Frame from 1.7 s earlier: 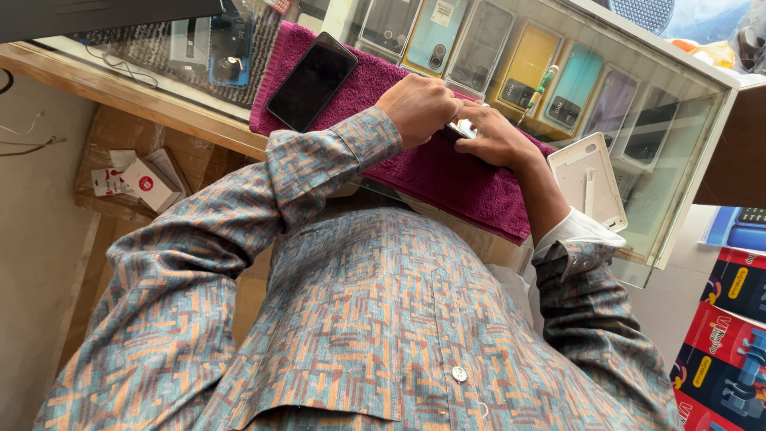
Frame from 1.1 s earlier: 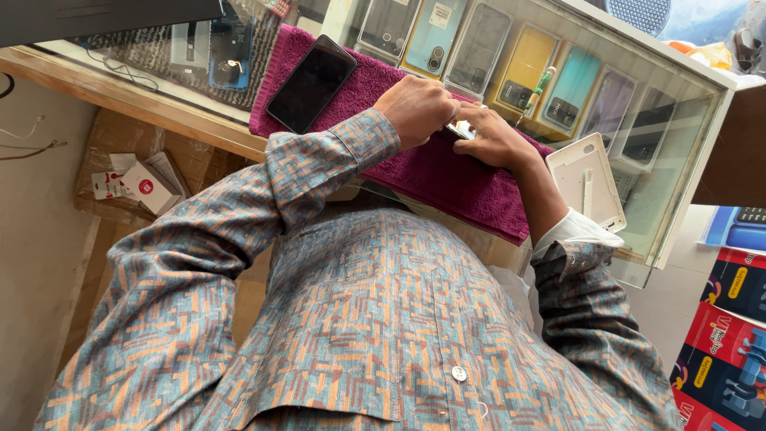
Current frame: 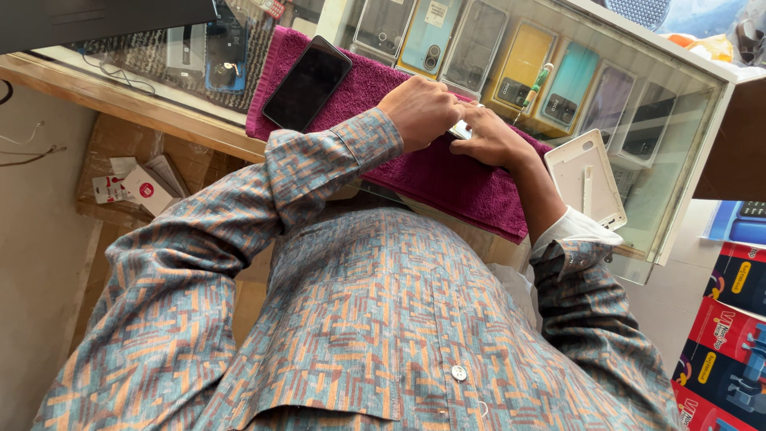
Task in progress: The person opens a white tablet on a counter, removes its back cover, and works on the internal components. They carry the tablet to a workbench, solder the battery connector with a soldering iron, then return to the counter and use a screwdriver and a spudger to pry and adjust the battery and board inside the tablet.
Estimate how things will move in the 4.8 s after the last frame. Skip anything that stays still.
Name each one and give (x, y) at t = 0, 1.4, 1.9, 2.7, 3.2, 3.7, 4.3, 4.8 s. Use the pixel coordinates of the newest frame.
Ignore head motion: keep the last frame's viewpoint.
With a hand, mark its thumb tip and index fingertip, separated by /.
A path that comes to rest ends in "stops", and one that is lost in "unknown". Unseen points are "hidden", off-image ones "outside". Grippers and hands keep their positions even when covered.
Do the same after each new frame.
opened tablet body with exposed circuit board: (461, 131) (462, 132) (462, 131) (459, 129) (450, 139) (437, 154) (435, 161) (434, 164)
flat silver battery with yellow edges: hidden hidden hidden hidden (457, 139) (476, 138) (469, 144) (472, 145)
left hand: (442, 117)/(444, 115) (448, 121)/(453, 112) (447, 120)/(449, 114) (433, 136)/(454, 111) (421, 139)/(426, 136) (406, 162)/(417, 153) (396, 176)/(408, 163) (404, 156)/(399, 153)
right hand: (453, 147)/(442, 121) (453, 149)/(446, 125) (454, 149)/(448, 125) (452, 150)/(442, 118) (446, 161)/(435, 126) (430, 184)/(426, 141) (421, 162)/(426, 142) (416, 147)/(421, 144)

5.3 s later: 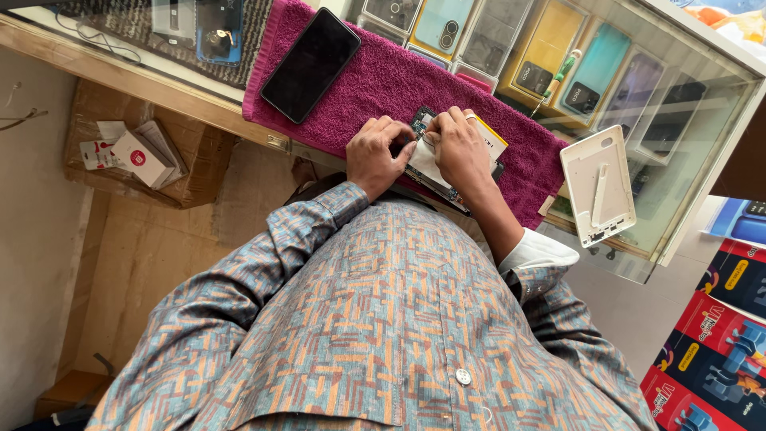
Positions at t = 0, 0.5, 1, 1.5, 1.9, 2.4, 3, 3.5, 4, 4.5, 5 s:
opened tablet body with exposed circuit board: (443, 160) (442, 161) (442, 161) (444, 164) (449, 166) (447, 167) (457, 168) stops
flat silver battery with yellow edges: (487, 141) (487, 142) (487, 142) (488, 140) (493, 144) (469, 145) (485, 137) (500, 122) (532, 127) (506, 165) (508, 198)
crumpled white tissue: (423, 150) (422, 146) (425, 138) (435, 134) (436, 133) (436, 136) (444, 135) (451, 126) (411, 91) (395, 89) (395, 89)
left hand: (415, 143)/(411, 138) (417, 143)/(421, 129) (417, 144)/(420, 127) (433, 147)/(432, 141) (429, 145)/(426, 140) (424, 145)/(422, 143) (432, 136)/(429, 139) (430, 126)/(429, 131) (409, 73)/(405, 80) (474, 113)/(474, 106) (518, 159)/(516, 159)
right hand: (432, 136)/(433, 132) (427, 134)/(434, 130) (430, 135)/(437, 131) (441, 139)/(448, 138) (447, 140)/(437, 114) (448, 174)/(474, 111) (479, 150)/(480, 130) (503, 125)/(506, 112) (566, 119)/(556, 113) (530, 164)/(527, 155) (518, 203)/(517, 193)

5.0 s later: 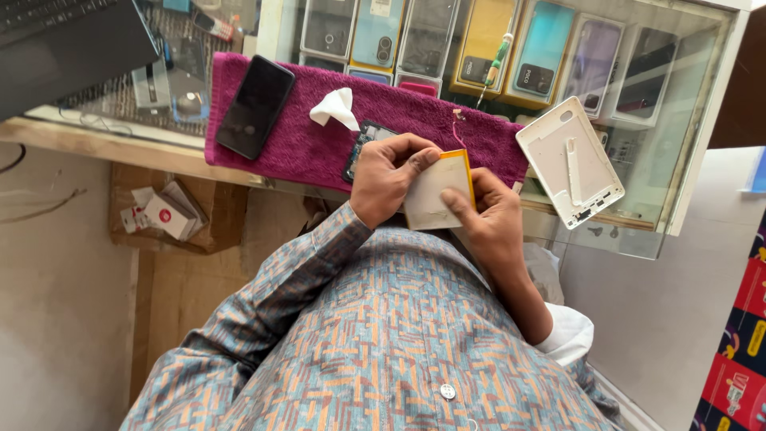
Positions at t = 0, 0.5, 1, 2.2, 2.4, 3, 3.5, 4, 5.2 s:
opened tablet body with exposed circuit board: (373, 146) (373, 146) (373, 146) (395, 172) (395, 166) (394, 167) (387, 180) (423, 262) outside
flat silver battery with yellow edges: (438, 190) (451, 215) (375, 250) (352, 231) (350, 230) (327, 197) (300, 218) (388, 262) outside
left hand: (437, 151)/(440, 151) (449, 203)/(443, 196) (355, 234)/(364, 228) (339, 221)/(352, 213) (342, 214)/(353, 208) (318, 178)/(331, 177) (296, 196)/(317, 194) (392, 241)/(407, 242) outside
right hand: (446, 194)/(448, 184) (460, 222)/(455, 213) (395, 288)/(389, 270) (410, 205)/(437, 160) (417, 212)/(439, 154) (410, 214)/(418, 136) (398, 230)/(420, 154) (382, 303)/(463, 276) outside

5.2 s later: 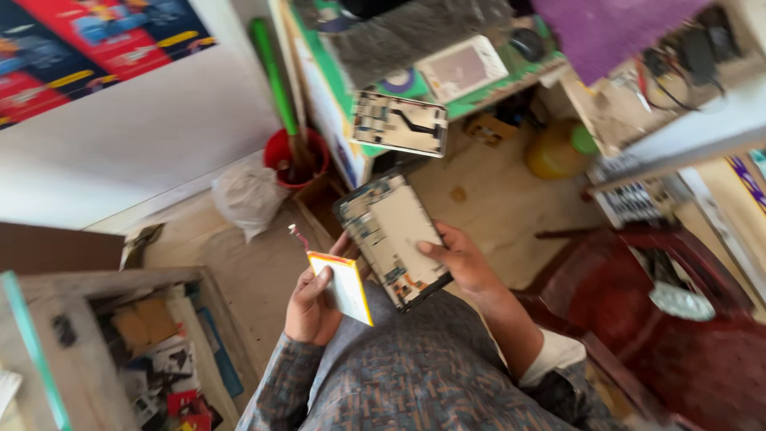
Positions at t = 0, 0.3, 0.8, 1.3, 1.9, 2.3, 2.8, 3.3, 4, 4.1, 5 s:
opened tablet body with exposed circuit board: (394, 239) (496, 224) (624, 157) (730, 86) outside outside outside outside stops
flat silver battery with yellow edges: (342, 287) (425, 265) (566, 192) (551, 153) (588, 148) (608, 157) (645, 130) (687, 107) (711, 113) (709, 116) (720, 104)
left hand: (325, 270)/(345, 240) (417, 242)/(438, 224) (564, 167)/(570, 159) (546, 136)/(548, 140) (574, 135)/(574, 132) (593, 150)/(594, 145) (635, 122)/(630, 121) (680, 95)/(664, 96) (699, 96)/(690, 101) (691, 97)/(686, 101) (710, 70)/(700, 79)
right hand: (420, 244)/(410, 231) (508, 242)/(498, 227) (619, 183)/(601, 170) (712, 122)/(702, 111) outside outside outside (700, 36)/(695, 29) outside outside outside

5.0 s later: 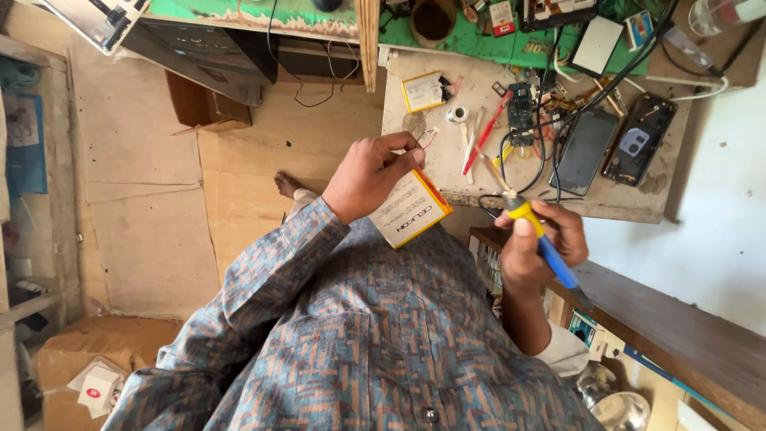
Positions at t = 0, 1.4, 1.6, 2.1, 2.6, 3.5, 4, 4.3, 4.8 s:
flat silver battery with yellow edges: (407, 207) (415, 200) stops
blue and yellow soldering iron: (533, 230) (505, 220) (507, 220) (509, 219) (510, 218) (513, 223) (510, 221) (509, 219) (521, 226)
left hand: (421, 155)/(418, 161) (436, 153)/(429, 158) (438, 152)/(431, 157) (440, 151)/(434, 156) (442, 153)/(436, 157) (441, 152)/(436, 158) (440, 152)/(434, 159) (437, 152)/(429, 159) (432, 153)/(424, 162)
right hand: (527, 221)/(538, 207) (493, 203)/(499, 192) (495, 203)/(501, 192) (497, 201)/(503, 190) (498, 201)/(504, 191) (500, 205)/(508, 193) (496, 203)/(504, 191) (494, 200)/(503, 188) (512, 204)/(518, 198)

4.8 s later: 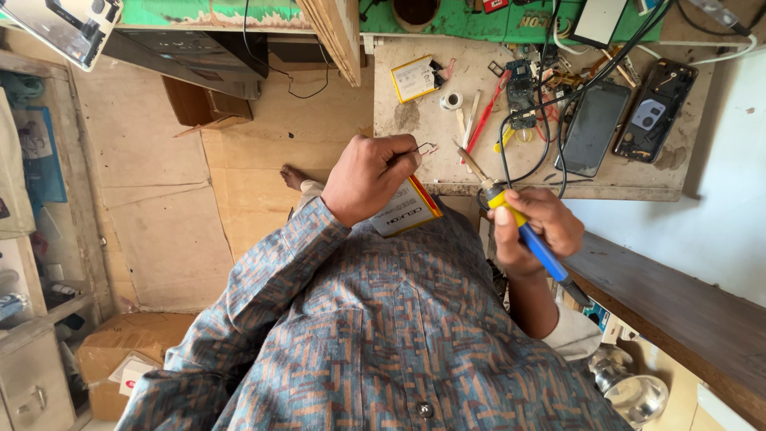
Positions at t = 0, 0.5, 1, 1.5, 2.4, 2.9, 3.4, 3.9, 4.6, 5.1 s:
flat silver battery with yellow edges: (403, 206) (410, 203) (414, 199) (418, 196) (440, 192) (437, 190) (427, 185) (446, 223) (434, 238) (401, 259)
blue and yellow soldering iron: (518, 223) (499, 220) (493, 212) (493, 207) (511, 209) (514, 203) (567, 197) (572, 172) (544, 164) (536, 180)
left hand: (416, 154)/(409, 164) (421, 152)/(414, 158) (427, 147)/(418, 152) (431, 143)/(423, 149) (457, 140)/(449, 144) (454, 134)/(443, 141) (433, 126)/(429, 138) (466, 177)/(467, 176) (456, 193)/(455, 190) (432, 212)/(430, 209)
right hand: (503, 205)/(511, 196) (483, 204)/(493, 192) (476, 194)/(489, 183) (474, 190)/(487, 178) (492, 190)/(507, 178) (496, 188)/(512, 176) (561, 184)/(570, 172) (549, 208)/(575, 162) (484, 186)/(535, 168) (474, 199)/(523, 183)

